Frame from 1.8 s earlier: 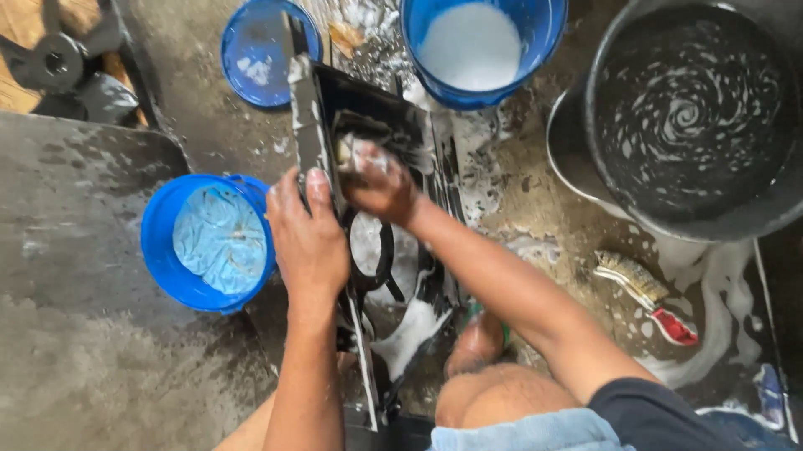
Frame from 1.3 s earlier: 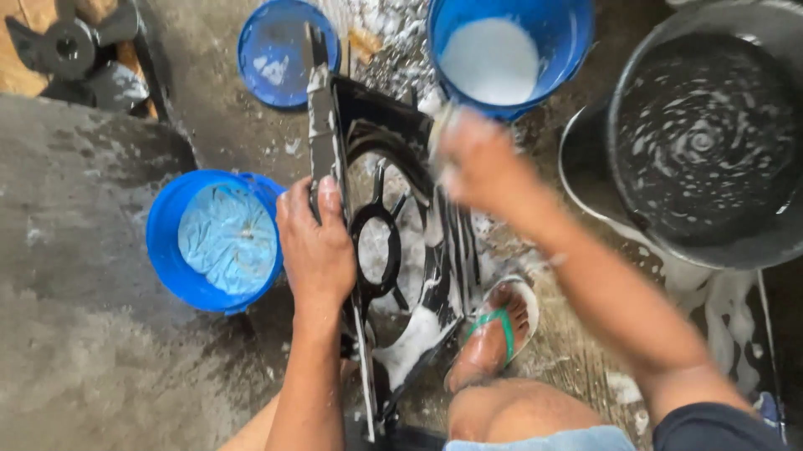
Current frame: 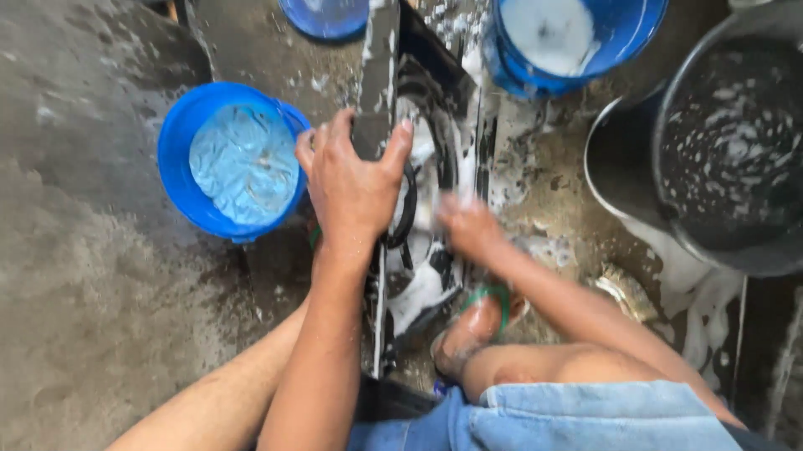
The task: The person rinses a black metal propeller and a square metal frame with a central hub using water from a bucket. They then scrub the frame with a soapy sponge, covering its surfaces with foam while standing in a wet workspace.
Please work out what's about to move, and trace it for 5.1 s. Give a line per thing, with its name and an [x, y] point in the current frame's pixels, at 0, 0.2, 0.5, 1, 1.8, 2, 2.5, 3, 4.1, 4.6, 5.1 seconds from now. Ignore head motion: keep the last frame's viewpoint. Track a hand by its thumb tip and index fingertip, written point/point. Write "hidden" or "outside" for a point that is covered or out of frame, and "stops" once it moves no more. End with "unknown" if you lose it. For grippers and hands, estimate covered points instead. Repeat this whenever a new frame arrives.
black square metal frame with central hub: [420, 188] [424, 198] [419, 194] [423, 202] [437, 203] [431, 199] [431, 203] [437, 210] [435, 212] [443, 209] [461, 208]
soapy yellow sponge: [449, 207] [449, 212] [426, 261] [411, 319] [374, 247] [384, 241] [376, 239] [401, 242] [393, 250] [412, 270] [397, 293]
left hand: [409, 129]/[352, 116] [406, 132]/[352, 120] [404, 130]/[353, 119] [400, 128]/[353, 122] [397, 125]/[369, 131] [395, 123]/[366, 128] [391, 125]/[366, 131] [393, 123]/[369, 131] [393, 125]/[373, 130] [403, 119]/[382, 127] [440, 120]/[410, 123]
right hand: [448, 228]/[440, 221] [452, 227]/[443, 217] [440, 299]/[437, 263] [428, 346]/[403, 315] [360, 272]/[363, 262] [387, 255]/[396, 245] [379, 248]/[390, 253] [407, 262]/[409, 254] [396, 256]/[398, 263] [421, 274]/[425, 272] [391, 312]/[408, 313]

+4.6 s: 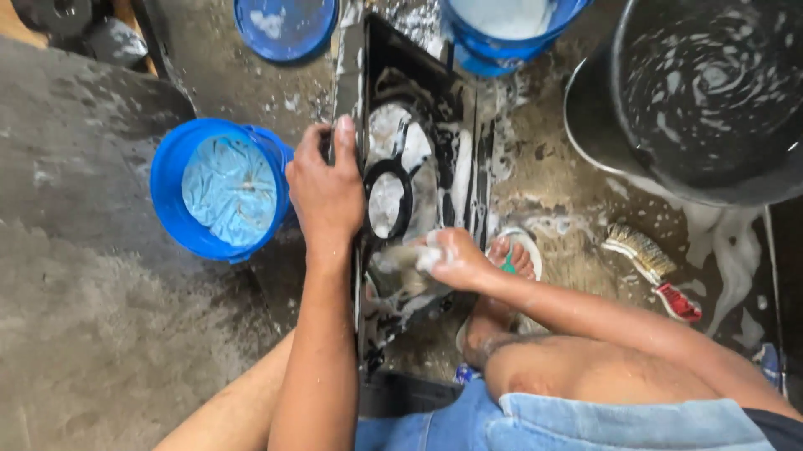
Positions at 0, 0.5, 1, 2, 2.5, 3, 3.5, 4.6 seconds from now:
black square metal frame with central hub: [409, 194] [423, 189] [412, 194] [409, 190] [419, 185] [426, 190] [423, 194] [423, 201]
soapy yellow sponge: [408, 261] [398, 285] [434, 248] [405, 260] [422, 223] [422, 253] [443, 218] [428, 186]
left hand: [344, 113]/[335, 126] [376, 106]/[358, 117] [363, 110]/[353, 125] [353, 113]/[347, 122] [366, 112]/[351, 119] [386, 114]/[363, 120] [375, 116]/[355, 122] [370, 121]/[352, 125]
right hand: [418, 263]/[422, 261] [395, 305]/[413, 303] [438, 267]/[433, 251] [432, 273]/[434, 266] [411, 228]/[412, 230] [426, 257]/[443, 261] [461, 239]/[456, 236] [414, 180]/[420, 169]

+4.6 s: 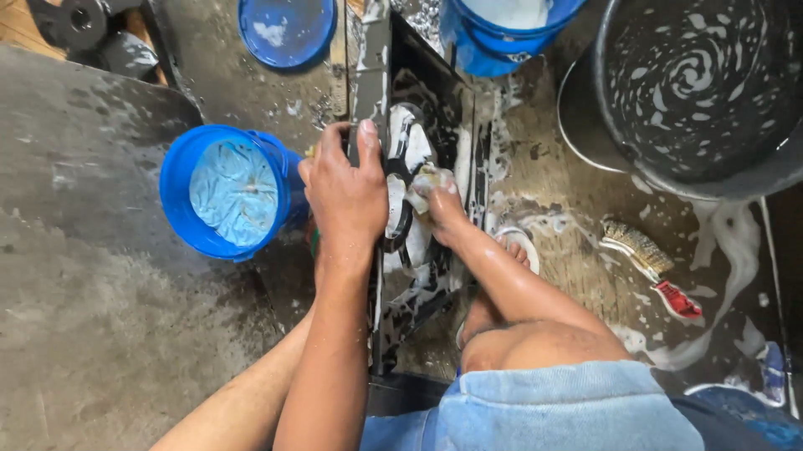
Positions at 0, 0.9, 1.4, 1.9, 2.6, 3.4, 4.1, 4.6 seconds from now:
soapy yellow sponge: [427, 188] [427, 166] [429, 185] [423, 180] [419, 127] [423, 150] [403, 175] [397, 180]
left hand: [365, 121]/[349, 126] [367, 120]/[352, 125] [380, 123]/[361, 129] [378, 118]/[356, 121] [379, 116]/[358, 123] [387, 117]/[362, 120] [388, 117]/[361, 120] [375, 118]/[354, 124]
right hand: [412, 181]/[419, 171] [436, 178]/[435, 174] [426, 195]/[418, 184] [427, 166]/[427, 172] [417, 163]/[418, 160] [423, 127]/[412, 125] [389, 195]/[386, 156] [378, 200]/[374, 175]

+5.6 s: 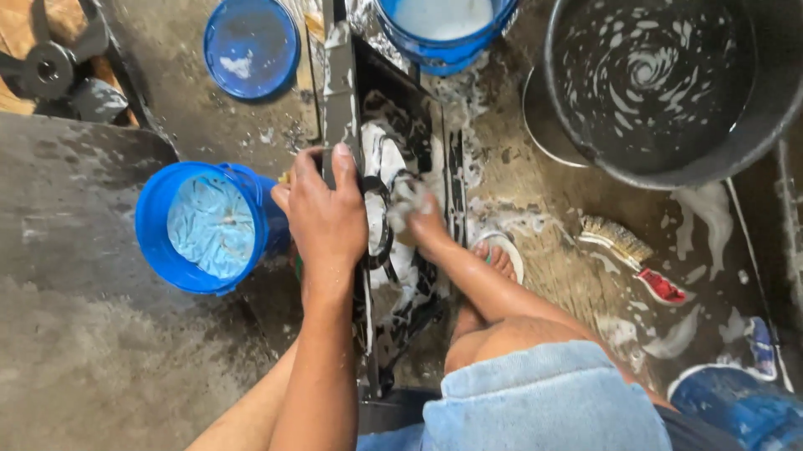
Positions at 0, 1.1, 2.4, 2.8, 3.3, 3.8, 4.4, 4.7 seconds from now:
black square metal frame with central hub: [389, 215] [405, 216] [403, 210] [405, 203] [398, 217] [390, 206] [390, 218] [382, 213]
soapy yellow sponge: [405, 200] [416, 189] [414, 222] [415, 255] [406, 290] [381, 255] [379, 246] [485, 210]
left hand: [346, 153]/[327, 158] [362, 147]/[337, 151] [357, 147]/[333, 155] [363, 143]/[338, 148] [348, 148]/[329, 153] [340, 144]/[324, 151] [352, 146]/[324, 156] [375, 195]/[313, 154]
right hand: [407, 200]/[406, 190] [405, 175]/[394, 162] [419, 217]/[428, 200] [422, 271]/[413, 263] [422, 283]/[420, 275] [376, 283]/[385, 271] [393, 271]/[387, 259] [480, 241]/[471, 201]

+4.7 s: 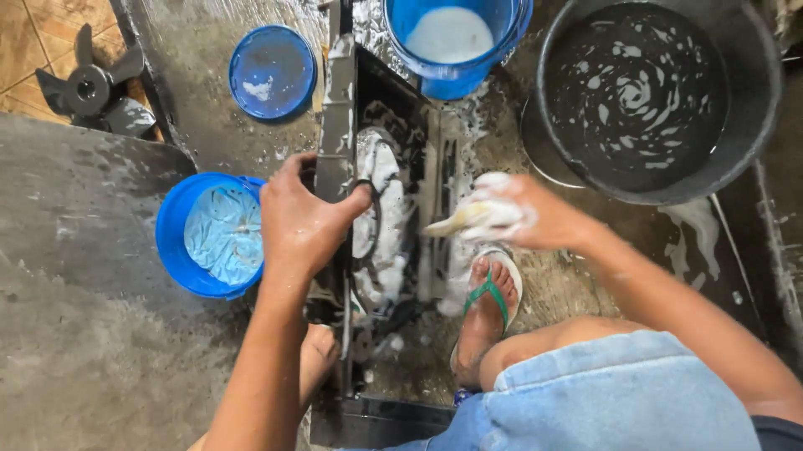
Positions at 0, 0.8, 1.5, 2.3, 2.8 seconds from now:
black square metal frame with central hub: [380, 215] [359, 149] [376, 179] [356, 191] [369, 191]
soapy yellow sponge: [477, 215] outside [518, 71] [355, 234] [383, 131]
left hand: [374, 197]/[319, 161] [189, 211]/[208, 112] [302, 172]/[300, 148] [309, 197]/[292, 190] [315, 203]/[309, 191]
right hand: [472, 245]/[464, 208] [640, 30]/[619, 17] [481, 64]/[479, 22] [342, 253]/[334, 227] [358, 139]/[373, 125]

